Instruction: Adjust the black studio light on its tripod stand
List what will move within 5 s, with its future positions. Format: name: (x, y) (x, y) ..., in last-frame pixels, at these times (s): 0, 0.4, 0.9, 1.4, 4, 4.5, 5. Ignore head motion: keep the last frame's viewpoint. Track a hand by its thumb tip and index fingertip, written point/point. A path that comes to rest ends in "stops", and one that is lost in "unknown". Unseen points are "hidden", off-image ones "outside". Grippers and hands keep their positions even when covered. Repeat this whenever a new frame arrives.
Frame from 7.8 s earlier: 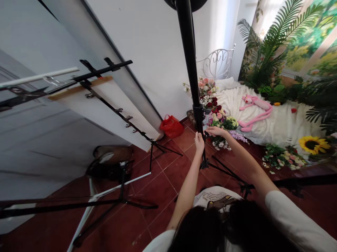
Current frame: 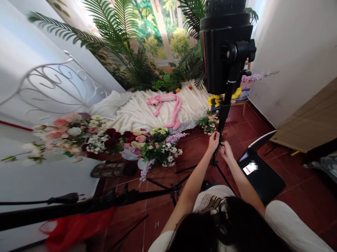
black LED studio light with red stripe on tripod stand: (227, 59) (229, 59) (238, 74) (212, 97) (214, 96) (214, 96) (200, 118)
right hand: (221, 142)/(227, 147) (225, 120)/(230, 113) (214, 113)/(220, 106) (214, 132)/(216, 126) (220, 143)/(226, 147) (222, 141)/(224, 149) (198, 150)/(203, 156)

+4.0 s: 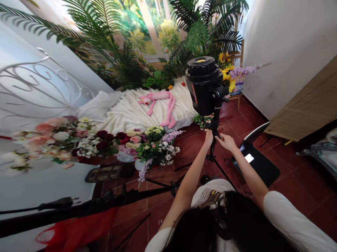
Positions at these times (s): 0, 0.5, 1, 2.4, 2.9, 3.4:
black LED studio light with red stripe on tripod stand: (206, 90) (207, 89) (193, 112) stops
left hand: (211, 128)/(215, 130) (209, 131)/(213, 131) (150, 193)/(155, 196) (119, 199)/(121, 194) (119, 198)/(122, 194) (120, 200)/(119, 195)
right hand: (216, 137)/(222, 141) (218, 136)/(220, 143) (194, 146)/(200, 151) (114, 192)/(122, 187) (113, 186)/(106, 181) (63, 232)/(73, 218)

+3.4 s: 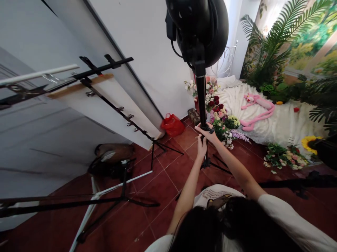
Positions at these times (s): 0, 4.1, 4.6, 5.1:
black studio light with round reflector on tripod stand: (200, 70) (218, 124) stops
black LED studio light with red stripe on tripod stand: (328, 153) outside outside outside
left hand: (205, 137)/(204, 134) (299, 171)/(302, 178) (295, 168)/(301, 178) (291, 168)/(298, 177)
right hand: (195, 126)/(197, 124) (296, 192)/(292, 193) (298, 190)/(299, 202) (304, 179)/(328, 182)

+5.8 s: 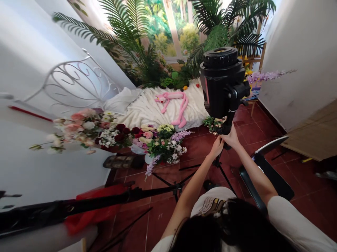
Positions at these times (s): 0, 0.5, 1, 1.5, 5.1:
black studio light with round reflector on tripod stand: (74, 206) (74, 206) (74, 206) (74, 206) outside
black LED studio light with red stripe on tripod stand: (223, 85) (228, 58) (226, 59) (225, 59) (225, 136)
left hand: (225, 138)/(225, 135) (225, 137)/(225, 135) (224, 137)/(225, 137) (224, 137)/(225, 137) (101, 199)/(125, 191)
right hand: (217, 132)/(224, 122) (217, 121)/(225, 108) (225, 151)/(234, 149) (229, 142)/(231, 153) (125, 189)/(127, 187)

